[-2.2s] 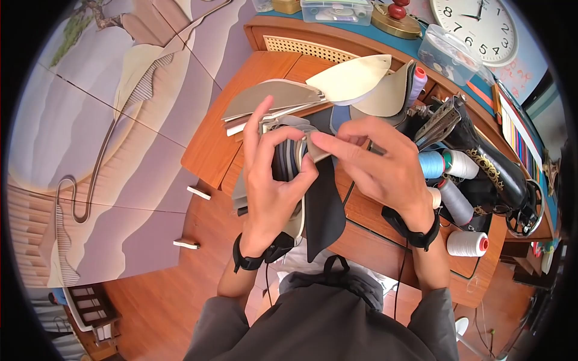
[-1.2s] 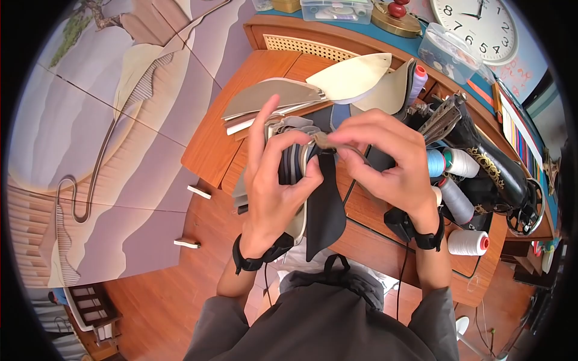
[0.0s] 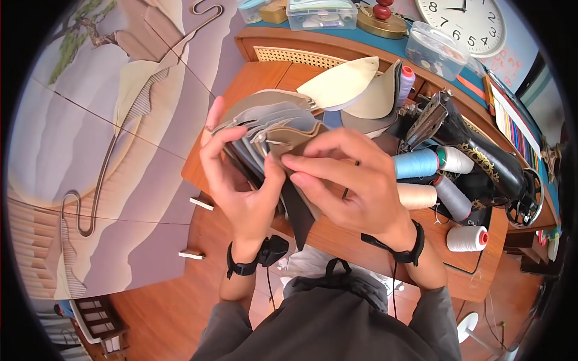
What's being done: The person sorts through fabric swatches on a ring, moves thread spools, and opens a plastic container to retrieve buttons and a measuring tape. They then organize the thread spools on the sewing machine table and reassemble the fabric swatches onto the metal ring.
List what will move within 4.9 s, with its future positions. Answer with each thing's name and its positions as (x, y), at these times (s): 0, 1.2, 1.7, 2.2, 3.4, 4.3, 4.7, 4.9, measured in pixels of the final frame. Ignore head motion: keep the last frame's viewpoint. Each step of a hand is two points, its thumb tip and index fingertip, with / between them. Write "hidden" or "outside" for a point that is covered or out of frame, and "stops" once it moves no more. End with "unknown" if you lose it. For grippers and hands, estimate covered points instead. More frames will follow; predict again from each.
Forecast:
large multicolor swatch bundle on a ring: (278, 158) (309, 177) (320, 186) (313, 184) (330, 169) (347, 187) (346, 189) (345, 192)
left hand: (276, 154)/(244, 126) (261, 147)/(262, 141) (289, 153)/(291, 141) (284, 131)/(283, 122) (339, 200)/(275, 153) (297, 176)/(290, 165) (307, 181)/(300, 169) (313, 186)/(304, 168)
right hand: (301, 175)/(299, 162) (327, 144)/(324, 129) (331, 151)/(330, 137) (327, 154)/(320, 126) (388, 131)/(355, 123) (370, 137)/(367, 119) (370, 140)/(364, 122) (371, 142)/(365, 126)

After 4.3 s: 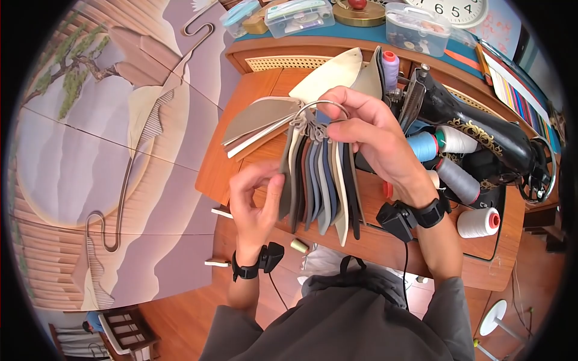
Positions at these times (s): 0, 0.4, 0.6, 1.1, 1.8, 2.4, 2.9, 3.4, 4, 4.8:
left hand: (280, 176)/(271, 167) (291, 179)/(280, 169) (296, 183)/(282, 168) (282, 178)/(284, 167) (293, 184)/(287, 165) (279, 181)/(279, 174) (282, 180)/(278, 169) (285, 180)/(281, 170) (288, 182)/(285, 169) (302, 188)/(294, 172)
right hand: (328, 129)/(324, 113) (329, 132)/(322, 116) (330, 134)/(323, 120) (331, 135)/(334, 126) (330, 136)/(322, 120) (333, 137)/(322, 121) (332, 138)/(323, 124) (334, 142)/(334, 130) (335, 145)/(340, 133) (333, 140)/(324, 130)

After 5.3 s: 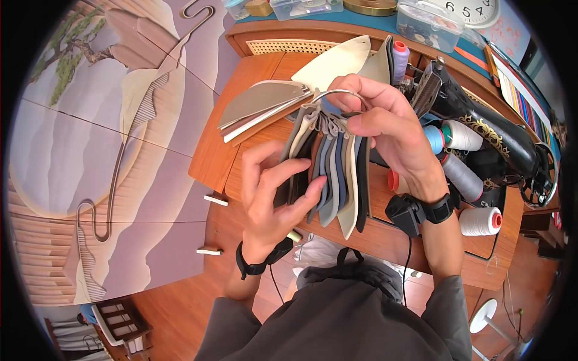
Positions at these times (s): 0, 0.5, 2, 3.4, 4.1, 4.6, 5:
large multicolor swatch bundle on a ring: (329, 171) (327, 170) (320, 165) (294, 161) (269, 135) (313, 144) (329, 147)
left hand: (318, 175)/(305, 158) (326, 173)/(305, 154) (335, 174)/(294, 149) (352, 201)/(259, 155) (272, 152)/(236, 120) (289, 135)/(296, 121) (317, 138)/(310, 121)
right hand: (352, 123)/(339, 109) (352, 124)/(346, 109) (347, 122)/(334, 104) (276, 153)/(284, 124) (333, 160)/(332, 122) (332, 161)/(358, 105) (336, 153)/(360, 107)

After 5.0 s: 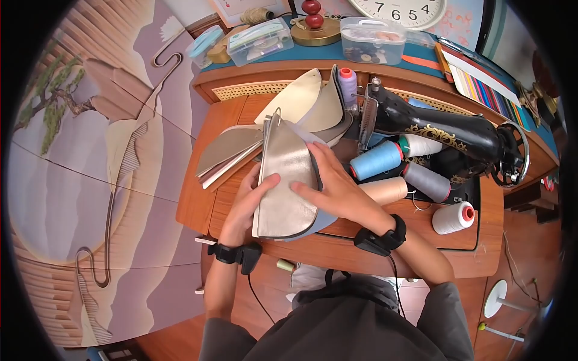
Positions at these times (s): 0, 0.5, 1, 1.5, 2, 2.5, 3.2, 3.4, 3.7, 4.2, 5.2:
large multicolor swatch bundle on a ring: (291, 182) (260, 186) (271, 200) (269, 197) (268, 193) (286, 192) (311, 223) (309, 219) (300, 190) (255, 117) (289, 118)
gray and taupe swatch bundle on a ring: (325, 108) (325, 108) (325, 108) (325, 108) (325, 108) (325, 108) (325, 108) (325, 108) (325, 108) (325, 108) (230, 183)
cream fabric swatch stack: (293, 97) (293, 97) (293, 97) (293, 97) (293, 97) (293, 97) (298, 108) (287, 111) (248, 162) (265, 173) (272, 181)
left hand: (279, 177)/(273, 161) (265, 228)/(230, 184) (275, 242)/(246, 196) (245, 207)/(250, 185) (239, 184)/(263, 176) (226, 153)/(246, 151) (297, 123)/(275, 114) (288, 125)/(272, 115) (263, 147)/(265, 145) (246, 146)/(249, 140) (207, 139)/(208, 129)
right hand: (295, 188)/(313, 142) (273, 223)/(287, 136) (285, 232)/(286, 161) (298, 175)/(288, 180) (273, 212)/(272, 176) (297, 206)/(294, 175) (330, 248)/(329, 203) (329, 241)/(329, 199) (315, 206)/(311, 173) (264, 112)/(260, 112) unknown

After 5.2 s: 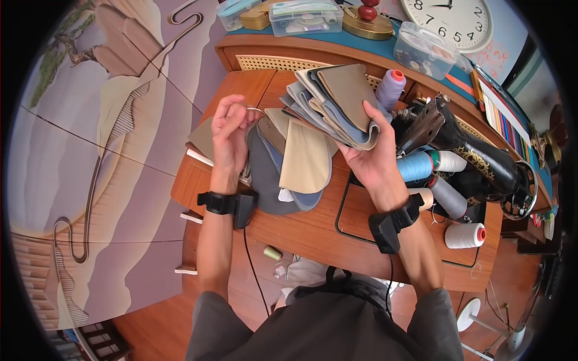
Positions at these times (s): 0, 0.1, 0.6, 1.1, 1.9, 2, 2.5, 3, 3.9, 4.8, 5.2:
gray and taupe swatch bundle on a ring: (269, 167) (270, 165) (265, 160) (289, 129) (288, 111) (281, 107) stops
taupe, white and brown swatch stack: (201, 142) (201, 142) (201, 142) (201, 142) (201, 142) (201, 142) (233, 150) (227, 157) (208, 172) (342, 213) (336, 211)
left hand: (241, 107)/(243, 96) (233, 105)/(234, 93) (209, 80)/(213, 69) (234, 82)/(230, 71) (326, 67)/(326, 62) (308, 71)/(313, 66) (225, 130)/(207, 125) (193, 142)/(190, 141) (182, 149)/(195, 144) (300, 241)/(318, 230) (297, 249)/(323, 245)

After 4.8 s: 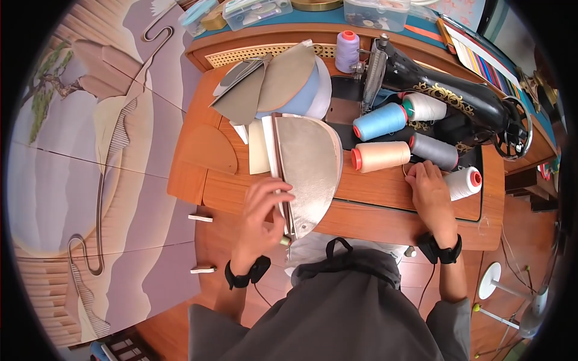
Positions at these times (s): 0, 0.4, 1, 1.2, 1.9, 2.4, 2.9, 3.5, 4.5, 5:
taupe, white and brown swatch stack: (305, 171) (305, 172) (302, 128) (313, 148) hidden hidden hidden hidden (324, 108) (324, 108)
open metal binder ring: (409, 170) (409, 171) (373, 144) (356, 103) (335, 152) (330, 163) (335, 152) (354, 132) (338, 142) (345, 123)
beige fabric swatch: hidden hidden (276, 137) (300, 154) (315, 177) (313, 182) (322, 191) (342, 176) (345, 186) (353, 184)
white fabric swatch: hidden hidden (321, 125) (335, 135) (324, 115) (324, 115) (324, 115) (317, 135) (315, 159) (342, 151)
left hand: (274, 207)/(287, 192) (276, 217)/(298, 209) (260, 86)/(262, 89) (306, 109)/(301, 109) (314, 141)/(314, 132) (311, 150)/(311, 143) (328, 165)/(330, 155) (312, 115)/(307, 101) (317, 135)/(317, 126) (341, 153)/(355, 127)
right hand: (413, 177)/(416, 175) (410, 180)/(413, 177) (387, 156)/(383, 152) (366, 122)/(362, 123) (348, 156)/(345, 152) (345, 166)/(341, 163) (349, 160)/(349, 152) (361, 141)/(363, 134) (356, 148)/(354, 141) (361, 142)/(365, 127)

